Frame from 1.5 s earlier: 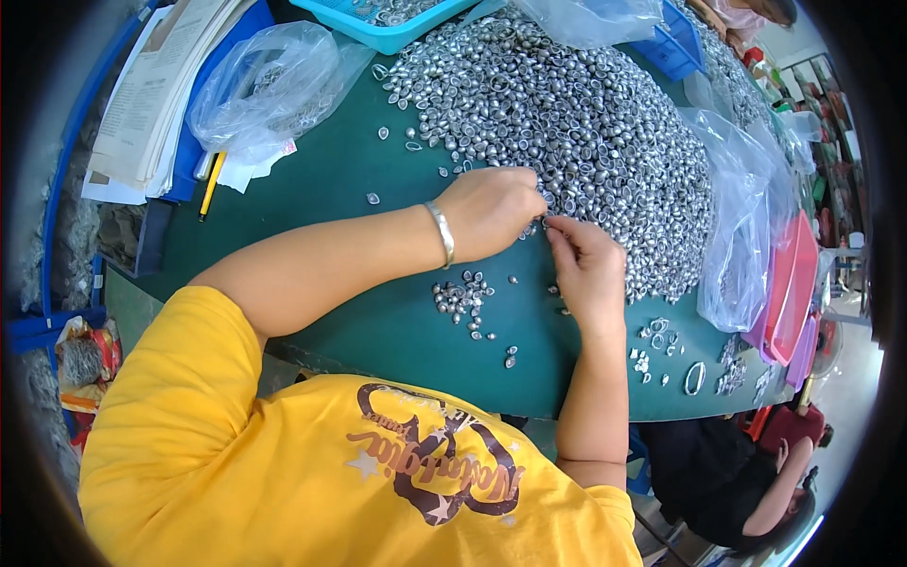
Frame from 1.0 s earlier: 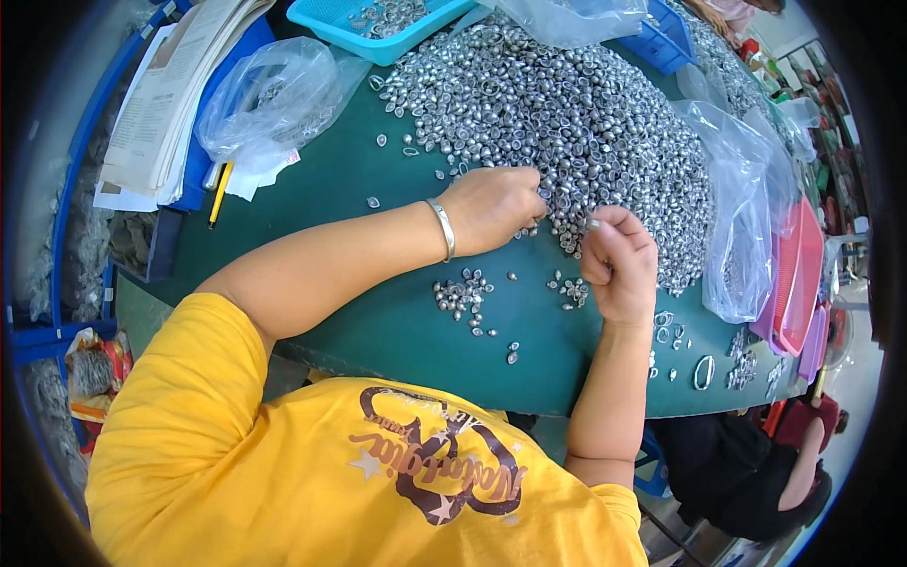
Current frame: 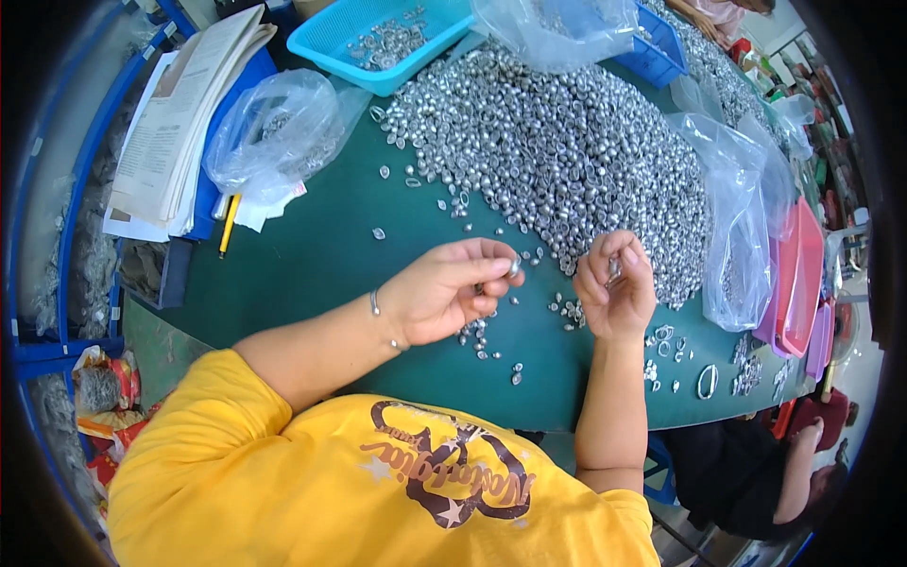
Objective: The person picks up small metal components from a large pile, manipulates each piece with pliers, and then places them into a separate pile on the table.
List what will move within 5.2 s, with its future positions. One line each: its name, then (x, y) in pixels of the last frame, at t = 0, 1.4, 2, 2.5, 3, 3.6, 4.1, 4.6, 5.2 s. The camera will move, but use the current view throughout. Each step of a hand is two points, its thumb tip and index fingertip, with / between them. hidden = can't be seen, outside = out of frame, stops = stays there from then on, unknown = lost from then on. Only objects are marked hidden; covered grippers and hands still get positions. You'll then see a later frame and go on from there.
handful of small silver metal pieces: (479, 289) (457, 265) (471, 286) hidden hidden (451, 251) (459, 268) stops
small bunch of silver metal caps: (614, 268) hidden (549, 281) (578, 250) (580, 256) (616, 261) (585, 269) (555, 277) (558, 259)
left hand: (501, 260)/(515, 260) (458, 236)/(473, 247) (507, 271)/(516, 267) (491, 246)/(500, 248) (531, 221)/(524, 218) (475, 222)/(482, 218) (482, 239)/(496, 236) (496, 264)/(499, 268) (482, 242)/(499, 233)
right hand: (620, 245)/(608, 242) (554, 218)/(561, 216) (526, 280)/(517, 279) (561, 241)/(561, 236) (554, 253)/(555, 245) (621, 238)/(619, 231) (549, 236)/(549, 229) (518, 274)/(520, 273) (519, 223)/(521, 216)

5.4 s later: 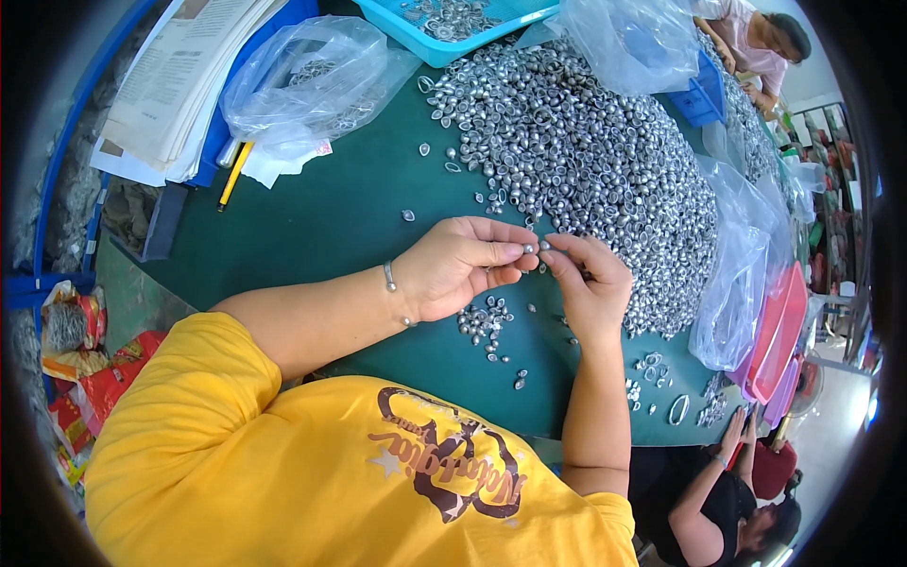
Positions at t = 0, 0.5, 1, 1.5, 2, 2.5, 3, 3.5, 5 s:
small bunch of silver metal caps: (584, 272) (595, 275) (605, 278) (588, 295) (601, 302) (613, 308) (591, 302) (593, 300) hidden
left hand: (515, 246)/(532, 239) (512, 249)/(527, 248) (512, 251)/(527, 252) (521, 266)/(532, 269) (514, 257)/(528, 253) (519, 262)/(532, 255) (518, 259)/(526, 261) (514, 253)/(522, 259) (524, 180)/(524, 171)
right hand: (547, 254)/(552, 240) (688, 283)/(668, 279) (583, 258)/(581, 261) (589, 271)/(581, 259) (640, 261)/(635, 258) (613, 263)/(609, 241) (587, 272)/(584, 260) (589, 273)/(582, 259) (579, 238)/(588, 239)

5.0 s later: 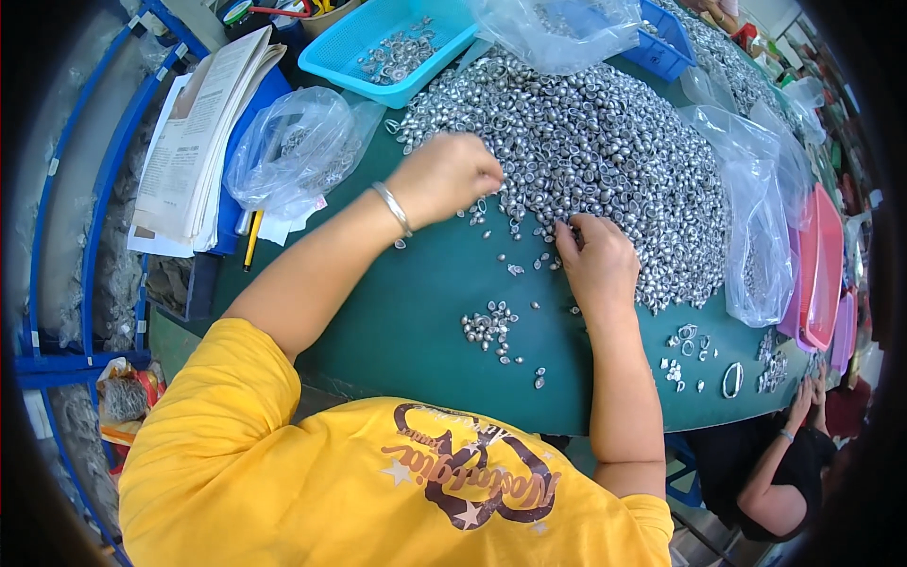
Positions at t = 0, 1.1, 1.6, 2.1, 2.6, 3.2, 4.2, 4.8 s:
handful of small silver metal pieces: hidden (427, 284) (459, 328) (451, 331) (451, 321) stops
small bunch of silver metal caps: hidden hidden hidden hidden hidden hidden (566, 287) (583, 278)
left hand: (496, 186)/(494, 178) (451, 246)/(461, 251) (489, 298)/(504, 292) (478, 300)/(497, 294) (467, 290)/(482, 294) (466, 290)/(481, 299) (462, 286)/(476, 295) (466, 285)/(486, 280)
right hand: (567, 225)/(578, 225) (562, 260)/(565, 257) (544, 271)/(552, 269) (578, 271)/(556, 282) (601, 228)/(593, 237) (555, 239)/(561, 233) (569, 247)/(544, 243) (572, 244)/(555, 252)

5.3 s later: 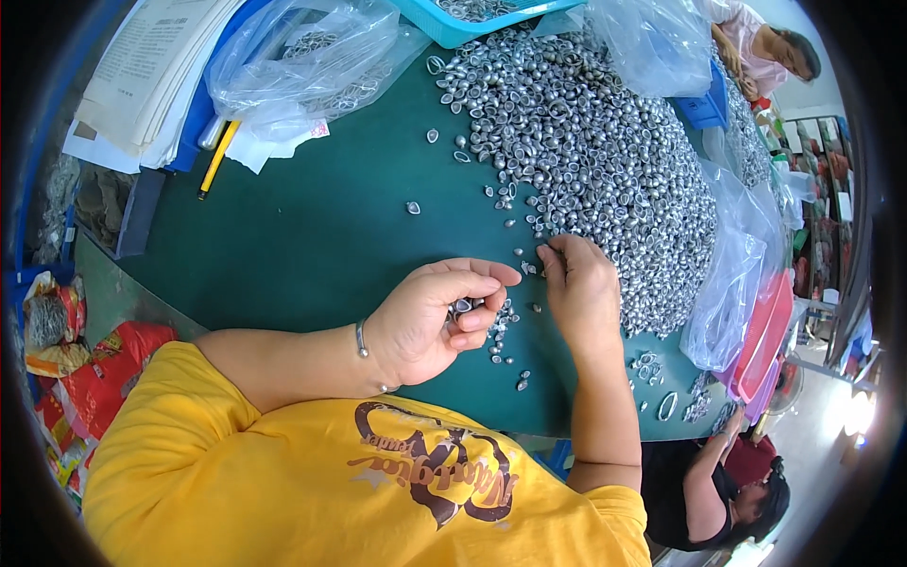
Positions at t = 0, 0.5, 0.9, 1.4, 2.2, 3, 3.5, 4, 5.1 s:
handful of small silver metal pieces: (463, 306) (464, 303) (464, 301) (464, 301) (463, 304) hidden hidden hidden (480, 273)
small bunch of silver metal caps: (591, 296) (580, 293) (583, 280) (585, 266) hidden hidden hidden (547, 318) hidden
left hand: (488, 281)/(510, 280) (488, 278)/(509, 277) (488, 276)/(506, 274) (488, 278)/(507, 276) (485, 281)/(508, 278) (486, 278)/(507, 274) (491, 248)/(501, 251) (496, 253)/(501, 285) (473, 287)/(493, 183)
right hand: (548, 247)/(558, 245) (575, 263)/(569, 252) (575, 219)/(565, 231) (581, 218)/(571, 230) (545, 203)/(546, 198) (533, 196)/(535, 192) (514, 269)/(512, 257) (501, 288)/(514, 269) (511, 248)/(482, 220)

